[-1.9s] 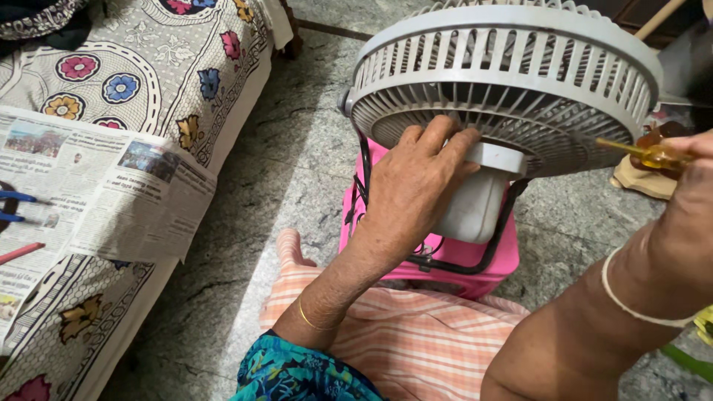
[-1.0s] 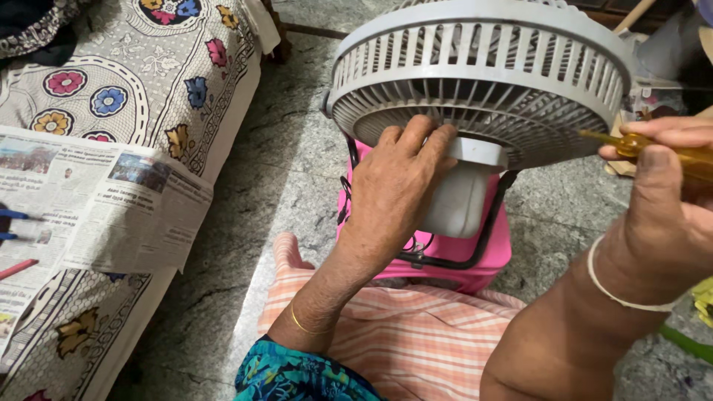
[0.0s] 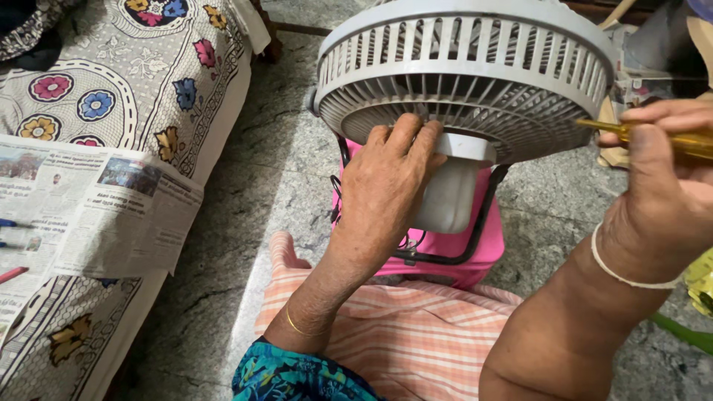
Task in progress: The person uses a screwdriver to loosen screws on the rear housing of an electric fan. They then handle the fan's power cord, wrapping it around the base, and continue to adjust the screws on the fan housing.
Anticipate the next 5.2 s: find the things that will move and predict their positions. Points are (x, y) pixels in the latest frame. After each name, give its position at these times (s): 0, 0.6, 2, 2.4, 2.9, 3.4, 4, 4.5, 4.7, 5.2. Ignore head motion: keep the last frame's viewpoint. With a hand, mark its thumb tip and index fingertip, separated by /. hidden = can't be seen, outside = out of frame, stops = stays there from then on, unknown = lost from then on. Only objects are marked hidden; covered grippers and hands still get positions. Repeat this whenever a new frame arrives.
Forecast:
yellow-handled screwdriver: (657, 138) (670, 142) (640, 148) (675, 144) (669, 111) (664, 122) (635, 96) (528, 127) (473, 151) (480, 151)
right hand: (641, 131)/(649, 131) (692, 149)/(678, 140) (618, 137)/(642, 134) (653, 132)/(668, 134) (679, 124)/(672, 123) (661, 120)/(661, 117) (655, 114)/(640, 100) (502, 124)/(517, 122) (448, 147)/(463, 144) (461, 157)/(473, 153)

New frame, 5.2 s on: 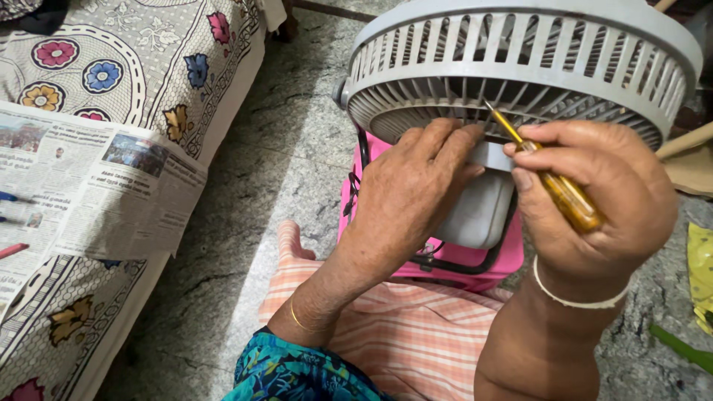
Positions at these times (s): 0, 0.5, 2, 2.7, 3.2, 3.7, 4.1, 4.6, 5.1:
yellow-handled screwdriver: (543, 167) (567, 194) (575, 204) (574, 204) (566, 229) (577, 200) (581, 209) (569, 228) (565, 227)
left hand: (482, 169)/(477, 125) (480, 171)/(473, 113) (465, 169)/(474, 133) (464, 169)/(474, 132) (465, 168)/(475, 133) (461, 168)/(471, 133) (463, 168)/(474, 132) (462, 167)/(471, 137) (465, 169)/(472, 139)
right hand: (518, 171)/(534, 169) (546, 197)/(557, 184) (549, 205)/(562, 189) (551, 211)/(555, 193) (556, 240)/(550, 227) (552, 205)/(552, 196) (557, 215)/(555, 202) (544, 233)/(539, 220) (535, 228)/(531, 215)

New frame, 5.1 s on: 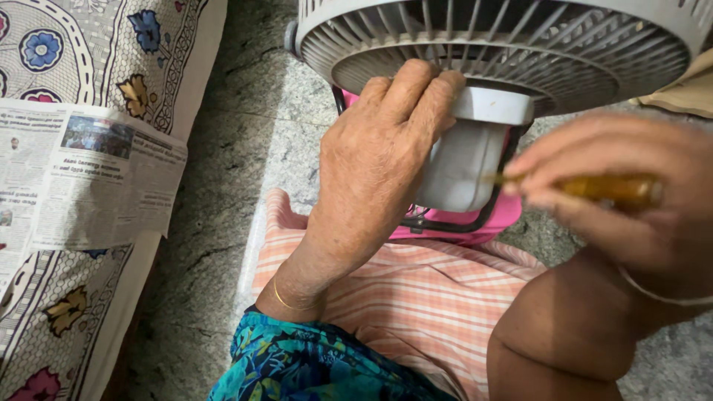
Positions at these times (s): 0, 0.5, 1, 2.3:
yellow-handled screwdriver: (568, 185) (586, 158) (625, 139) (588, 129)
right hand: (532, 190)/(526, 173) (570, 177)/(574, 169) (621, 131)/(614, 123) (562, 127)/(586, 122)

